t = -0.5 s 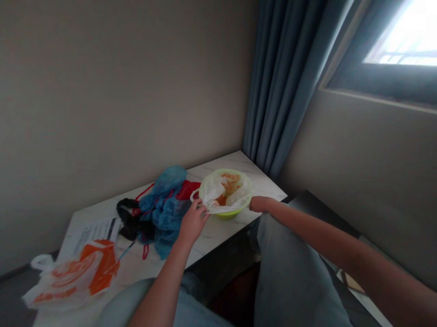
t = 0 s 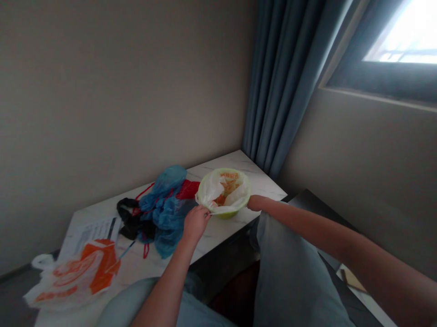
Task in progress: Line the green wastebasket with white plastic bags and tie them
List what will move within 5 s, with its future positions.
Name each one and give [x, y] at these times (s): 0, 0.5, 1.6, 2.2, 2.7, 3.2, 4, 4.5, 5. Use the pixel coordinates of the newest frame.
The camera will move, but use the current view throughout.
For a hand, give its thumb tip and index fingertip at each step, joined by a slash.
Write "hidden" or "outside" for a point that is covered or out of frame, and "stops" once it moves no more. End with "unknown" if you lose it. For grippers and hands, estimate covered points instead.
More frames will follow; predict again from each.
green plastic wastebasket: [224, 198] [223, 198] [224, 200] [223, 202] [222, 201] [220, 203] [223, 204] [222, 205] [219, 206]
white plastic bag with orange print: [223, 191] [222, 193] [223, 195] [222, 195] [221, 195] [219, 197] [223, 200] [221, 201] [219, 203]
left hand: [209, 215]/[210, 218] [197, 212]/[199, 212] [200, 202]/[197, 202] [199, 197]/[196, 199] [199, 204]/[199, 204] [199, 206]/[198, 204] [199, 203]/[198, 207] [195, 203]/[195, 207] [190, 203]/[191, 205]

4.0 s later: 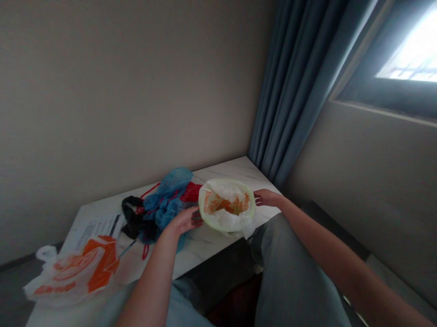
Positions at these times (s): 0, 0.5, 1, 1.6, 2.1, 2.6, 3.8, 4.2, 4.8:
left hand: [203, 207]/[201, 210] [199, 207]/[199, 210] [194, 206]/[195, 208] [197, 206]/[194, 203] [202, 212]/[201, 216] [200, 210]/[197, 216] unknown

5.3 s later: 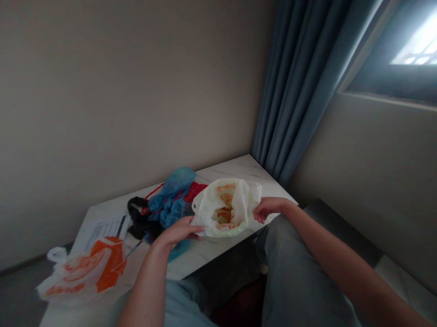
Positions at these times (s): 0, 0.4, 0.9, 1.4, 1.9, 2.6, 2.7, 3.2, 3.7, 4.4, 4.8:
white plastic bag with orange print: [225, 208] [224, 207] [224, 204] [225, 203] [224, 200] [223, 196] [223, 196] [226, 192] [217, 199] [222, 202] [221, 205]
left hand: [207, 229]/[207, 223] [209, 225]/[209, 224] [205, 225]/[204, 225] [206, 217]/[207, 224] [207, 215]/[211, 221] [187, 216]/[186, 207] [186, 212]/[182, 205] [189, 199]/[179, 191] [199, 202]/[186, 185] [213, 194]/[217, 189] [215, 193]/[216, 193]
right hand: [252, 215]/[255, 220] [250, 216]/[251, 228] [253, 209]/[261, 214] [244, 196]/[242, 213] [246, 200]/[239, 205] [258, 181]/[259, 186] [262, 180]/[262, 184] [267, 171]/[264, 170] [237, 188]/[230, 182] [220, 189]/[219, 189] [214, 198]/[208, 197]

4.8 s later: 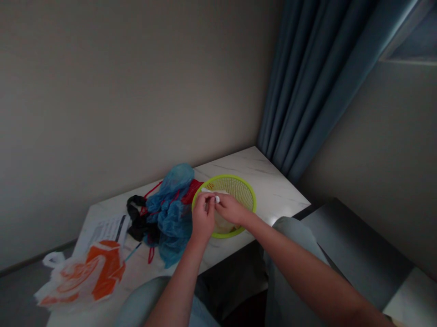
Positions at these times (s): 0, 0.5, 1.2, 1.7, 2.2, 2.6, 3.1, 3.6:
white plastic bag with orange print: [221, 213] [221, 212] [224, 212] [220, 210] [219, 210] [216, 211] [218, 201] [216, 209]
left hand: [213, 199]/[215, 198] [207, 195]/[207, 199] [220, 202]/[217, 198] [208, 197]/[209, 192] [212, 202]/[213, 199] [206, 198]/[205, 192] [183, 193]/[178, 193] [212, 199]/[208, 188]
right hand: [213, 203]/[206, 202] [214, 192]/[214, 203] [214, 189]/[215, 194] [223, 202]/[211, 198] [221, 196]/[213, 200] [213, 195]/[211, 200] [235, 178]/[233, 183] [214, 199]/[211, 195]

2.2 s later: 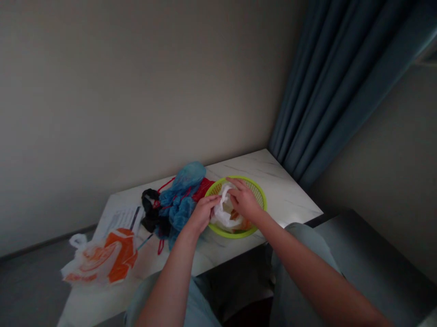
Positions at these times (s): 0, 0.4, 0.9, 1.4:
white plastic bag with orange print: [229, 210] [226, 210] [229, 201] [227, 208]
left hand: [223, 201]/[224, 199] [217, 196]/[216, 190] [196, 189]/[191, 190] [224, 198]/[220, 186]
right hand: [232, 196]/[224, 199] [225, 194]/[222, 198] [247, 179]/[245, 184] [226, 198]/[223, 194]

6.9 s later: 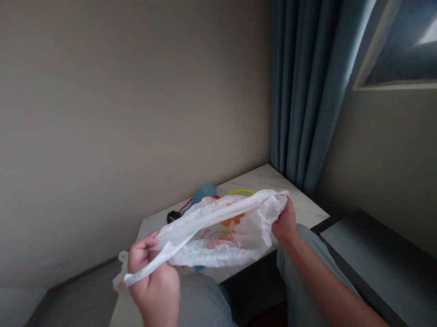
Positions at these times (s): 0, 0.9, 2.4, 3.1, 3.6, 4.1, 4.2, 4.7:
green plastic wastebasket: [240, 196] [240, 196] [240, 196] [227, 216] [240, 224] [245, 229] stops
white plastic bag with orange print: [217, 231] [242, 218] [245, 213] [247, 217] [250, 218] [249, 219] [249, 218] [245, 219]
right hand: [281, 192]/[273, 199] [264, 199]/[259, 193] [250, 189]/[253, 192] [248, 192]/[250, 196] unknown

